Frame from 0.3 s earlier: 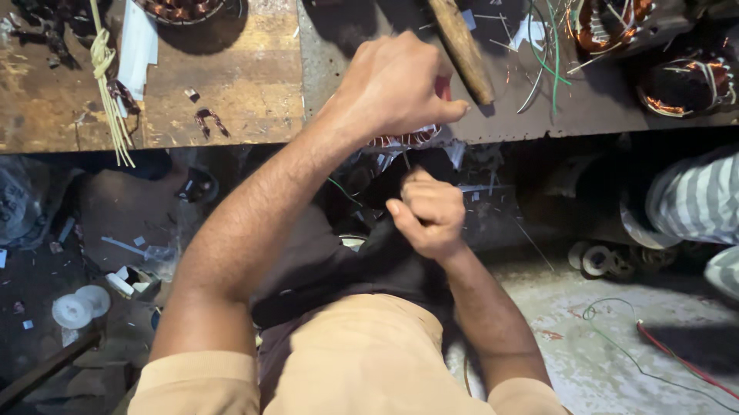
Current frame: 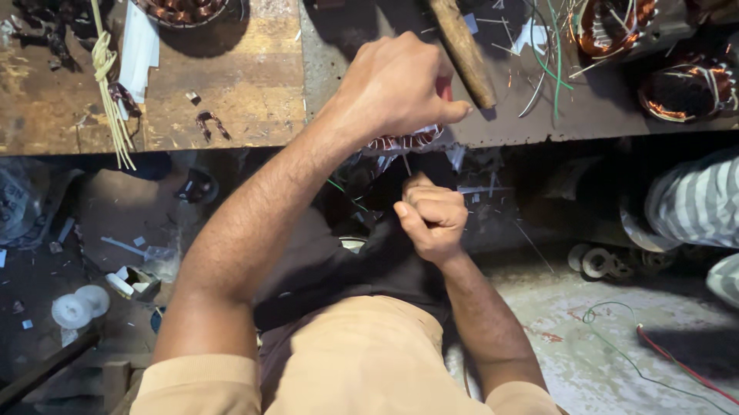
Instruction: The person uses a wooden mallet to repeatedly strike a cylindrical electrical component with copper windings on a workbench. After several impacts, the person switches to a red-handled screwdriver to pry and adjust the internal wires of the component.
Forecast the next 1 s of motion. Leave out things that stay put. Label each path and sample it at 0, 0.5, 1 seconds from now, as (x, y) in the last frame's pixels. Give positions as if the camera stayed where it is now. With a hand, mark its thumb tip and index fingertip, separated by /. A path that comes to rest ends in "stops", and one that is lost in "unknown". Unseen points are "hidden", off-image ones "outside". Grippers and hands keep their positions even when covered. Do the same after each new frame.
wooden-handled metal pick tool: (416, 181) (402, 151) (401, 194)
left hand: (460, 111)/(432, 102) (452, 109)/(430, 101) (465, 107)/(446, 45)
right hand: (397, 202)/(424, 225) (364, 163)/(390, 185) (372, 189)/(385, 186)

